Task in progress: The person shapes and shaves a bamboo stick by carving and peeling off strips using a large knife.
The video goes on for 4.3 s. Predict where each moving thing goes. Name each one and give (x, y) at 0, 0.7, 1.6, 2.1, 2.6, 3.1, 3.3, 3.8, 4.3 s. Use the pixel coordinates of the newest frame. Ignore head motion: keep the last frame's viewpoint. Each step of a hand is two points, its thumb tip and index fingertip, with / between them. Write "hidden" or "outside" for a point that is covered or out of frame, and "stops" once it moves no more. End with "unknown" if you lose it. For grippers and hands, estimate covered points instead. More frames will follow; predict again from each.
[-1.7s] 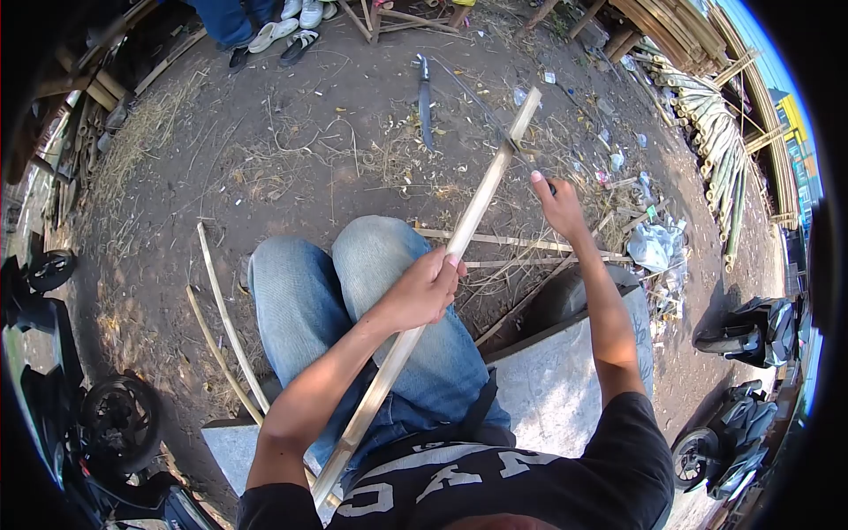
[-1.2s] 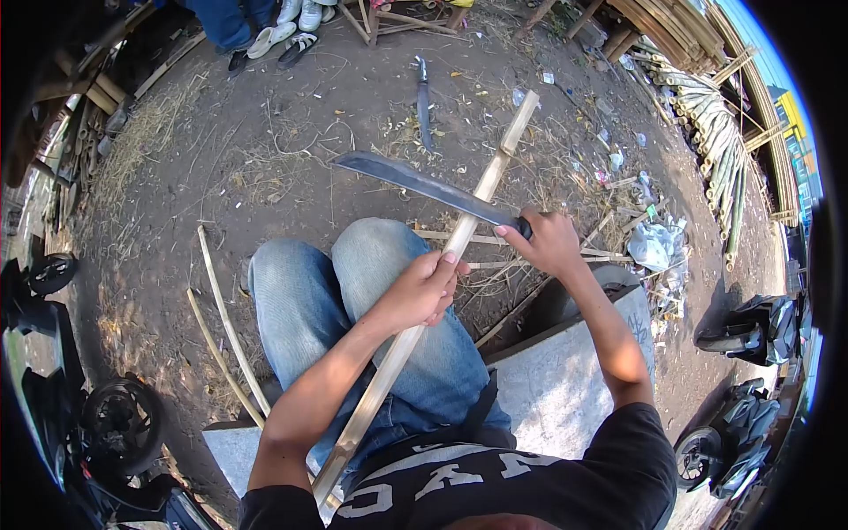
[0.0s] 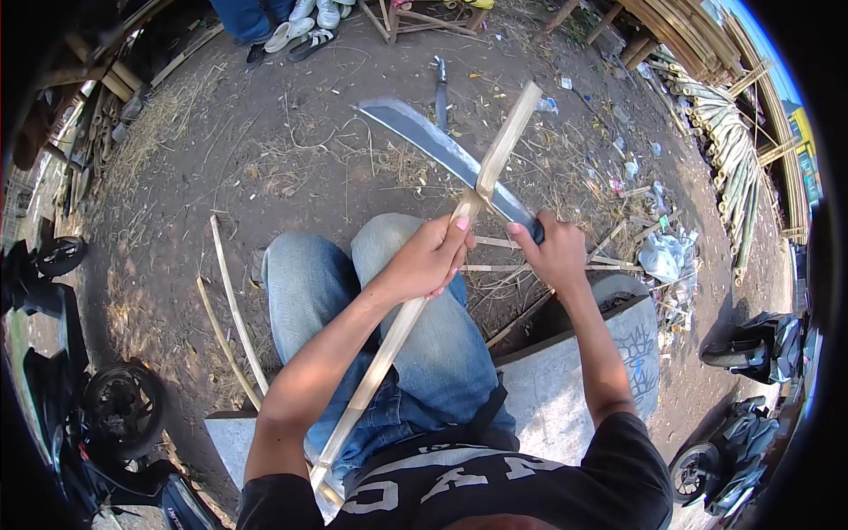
large machete with black handle: (461, 162) (438, 201) (489, 142) (456, 183) (468, 150) (493, 121) (486, 129) (474, 159) (505, 135)
left hand: (464, 216)/(468, 248) (461, 222)/(468, 244) (473, 222)/(475, 246) (462, 205)/(474, 229) (474, 229)/(485, 241) (477, 205)/(488, 226) (467, 219)/(477, 242) (465, 222)/(477, 244) (461, 214)/(476, 232)
right hand: (506, 226)/(540, 234) (487, 236)/(527, 227) (510, 188)/(519, 209) (502, 205)/(536, 204) (510, 196)/(542, 209) (530, 158)/(561, 171) (518, 183)/(550, 195) (528, 175)/(563, 172) (546, 184)/(575, 195)

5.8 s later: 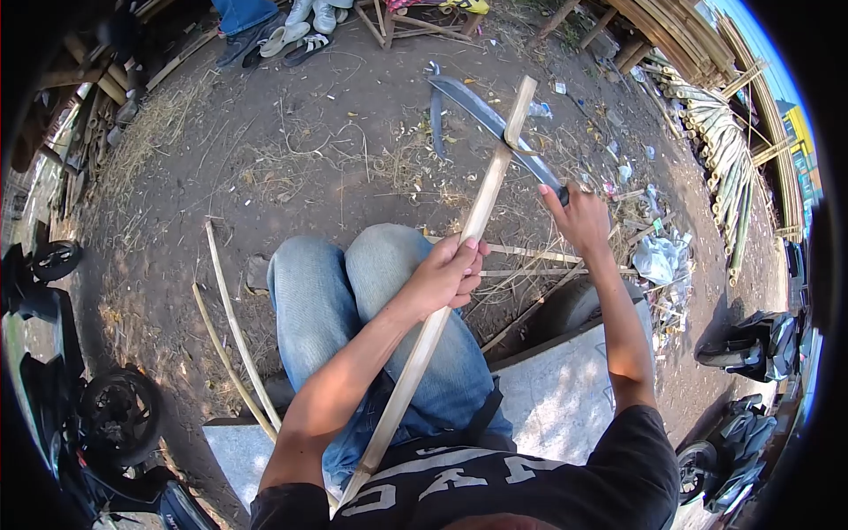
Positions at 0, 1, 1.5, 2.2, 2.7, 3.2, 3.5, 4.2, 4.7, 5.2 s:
long flat bamboo stick: (444, 299) (437, 297) (438, 307) (447, 306) (448, 309) (445, 305) (451, 302) (447, 300) (443, 296) (422, 285)
large machete with black handle: (504, 132) (499, 138) (484, 173) (513, 130) (513, 135) (537, 134) (490, 163) (535, 132) (462, 188) (442, 206)
left hand: (476, 240)/(487, 257) (469, 232)/(479, 247) (470, 236)/(484, 255) (479, 245)/(490, 264) (479, 252)/(491, 269) (479, 259)/(488, 274) (480, 252)/(489, 266) (468, 273)/(477, 285) (441, 262)/(467, 288) (447, 225)/(467, 242)
right hand: (542, 190)/(568, 202) (538, 163)/(553, 196) (535, 194)/(564, 187) (555, 169)/(562, 204) (556, 179)/(581, 183) (563, 161)/(579, 194) (533, 193)/(559, 192) (562, 148)/(573, 189) (511, 226)/(541, 224) (485, 242)/(529, 227)

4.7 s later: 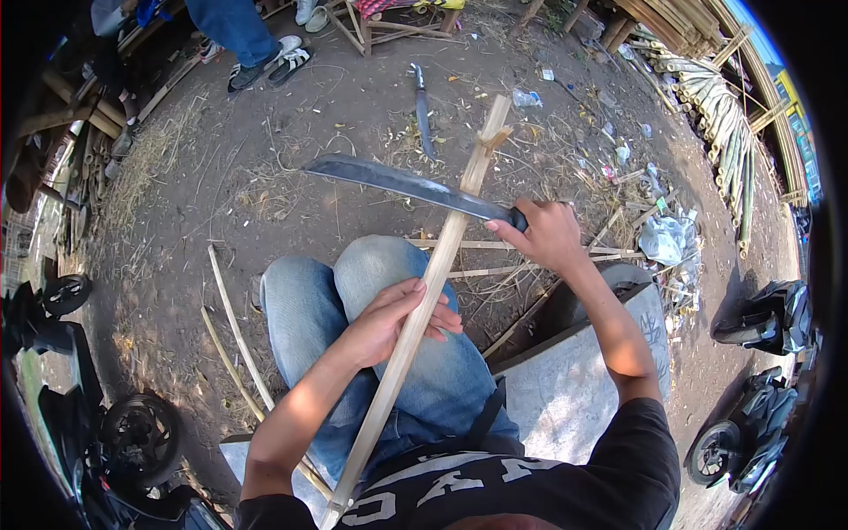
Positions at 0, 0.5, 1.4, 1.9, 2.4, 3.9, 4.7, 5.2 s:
long flat bamboo stick: (423, 307) (397, 299) (409, 321) (409, 325) (413, 320) (426, 309) (429, 315) (439, 313)
large machete with black handle: (437, 193) (411, 217) (474, 129) (457, 160) (482, 124) (583, 181) (488, 162) (540, 157)
left hand: (416, 273)/(448, 296) (415, 236)/(441, 250) (442, 237)/(452, 255) (447, 258)/(457, 275) (449, 247)/(455, 262) (443, 248)/(473, 267) (465, 268)/(469, 273) (464, 257)/(477, 292)
right hand: (491, 228)/(525, 221) (458, 249)/(506, 228) (511, 159)/(520, 202) (514, 184)/(542, 176) (513, 151)/(529, 188) (591, 239)/(577, 268) (530, 224)/(560, 234) (560, 215)/(578, 232)

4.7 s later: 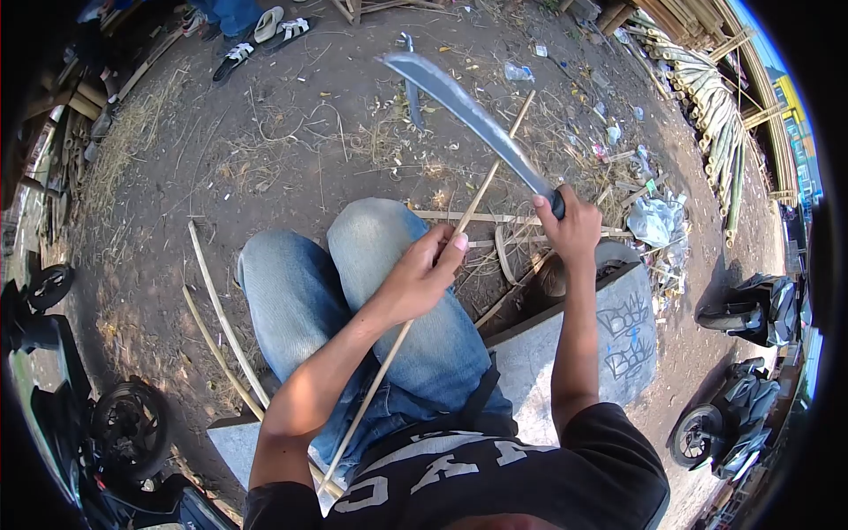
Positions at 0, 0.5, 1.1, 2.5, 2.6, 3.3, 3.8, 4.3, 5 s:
long flat bamboo stick: (427, 289) (437, 287) (453, 264) (445, 263) (442, 264) (440, 266) (436, 270) (433, 267) (417, 282)
large machete with black handle: (488, 130) (541, 128) (543, 157) (430, 231) (455, 174) (406, 243) (418, 220) (583, 152) (425, 197)
left hand: (466, 239)/(468, 244) (464, 227)/(476, 264) (455, 220)/(474, 256) (448, 235)/(453, 271) (446, 239)/(450, 273) (450, 237)/(455, 258) (451, 232)/(453, 263) (443, 219)/(456, 254) (427, 228)/(433, 271)
right hand: (531, 195)/(560, 208) (560, 188)/(576, 207) (546, 244)/(541, 256) (498, 254)/(530, 240) (510, 222)/(545, 219) (468, 283)/(505, 268) (486, 242)/(524, 229) (573, 215)/(552, 242) (484, 240)/(520, 223)

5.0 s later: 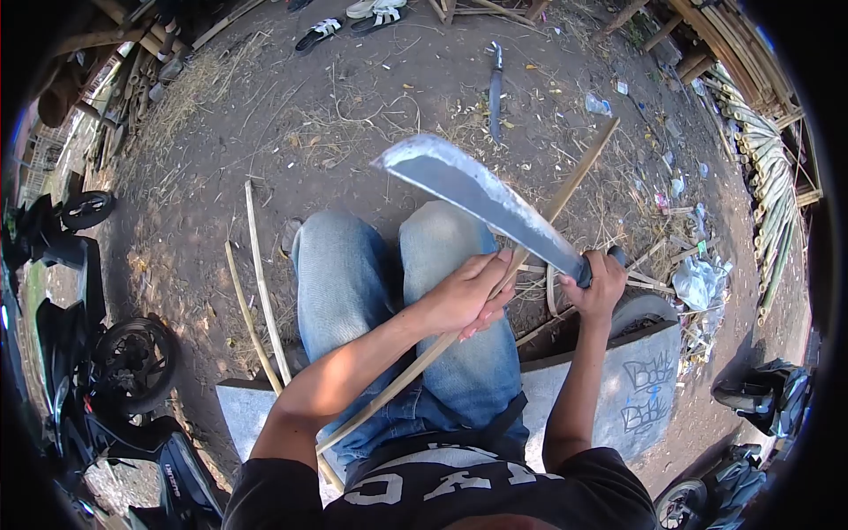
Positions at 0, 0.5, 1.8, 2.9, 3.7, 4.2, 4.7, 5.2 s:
long flat bamboo stick: (485, 299) (499, 291) (515, 292) (517, 290) (515, 291) (510, 279) (490, 279) (487, 283)
large machete with black handle: (504, 215) (591, 239) (610, 204) (495, 240) (648, 172) (558, 188) (499, 212) (536, 170)
left hand: (507, 249)/(502, 292) (519, 247)/(522, 283) (531, 257)/(530, 284) (536, 261)/(525, 293) (532, 262)/(526, 296) (518, 240)/(525, 279) (515, 241)/(512, 269) (514, 240)/(510, 265)
right hand: (552, 271)/(587, 262) (594, 240)/(581, 239) (594, 299)/(573, 304) (550, 294)/(582, 282) (642, 210)/(631, 235) (593, 286)/(589, 284) (557, 264)/(585, 254) (573, 235)/(597, 246)

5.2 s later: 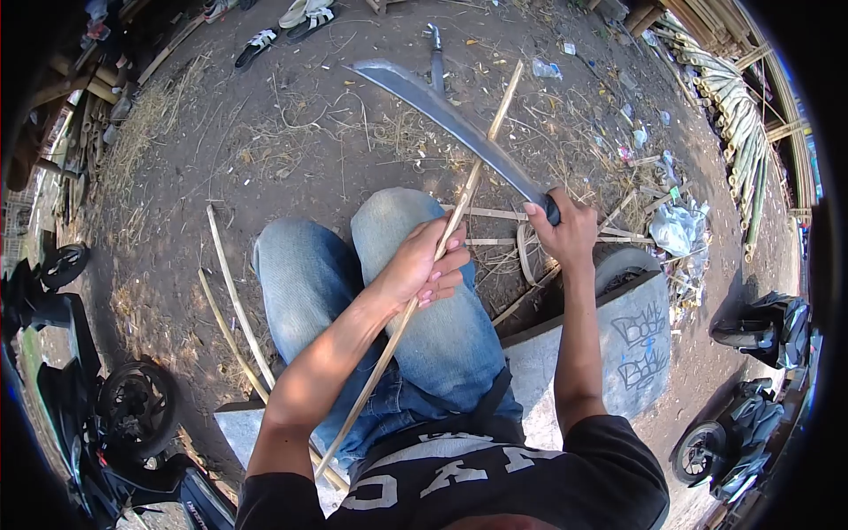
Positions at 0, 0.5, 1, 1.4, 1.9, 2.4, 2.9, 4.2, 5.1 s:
long flat bamboo stick: (435, 265) (435, 270) (435, 267) (439, 260) (443, 266) (440, 275) (427, 272) (434, 263) (447, 252)
large machete with black handle: (474, 140) (479, 133) (453, 164) (555, 103) (479, 176) (542, 101) (459, 154) (449, 161) (464, 173)
left hand: (456, 216)/(455, 243) (456, 224)/(453, 254) (455, 226)/(452, 253) (457, 227)/(454, 254) (459, 225)/(460, 257) (460, 237)/(456, 266) (457, 223)/(452, 247) (453, 230)/(448, 254) (459, 227)/(450, 263)
right hand: (524, 201)/(553, 207) (526, 196)/(551, 200) (523, 204)/(550, 196) (573, 153)/(575, 185) (524, 254)/(548, 250) (562, 179)/(587, 197) (512, 206)/(540, 204) (513, 208)/(541, 202) (525, 235)/(558, 232)

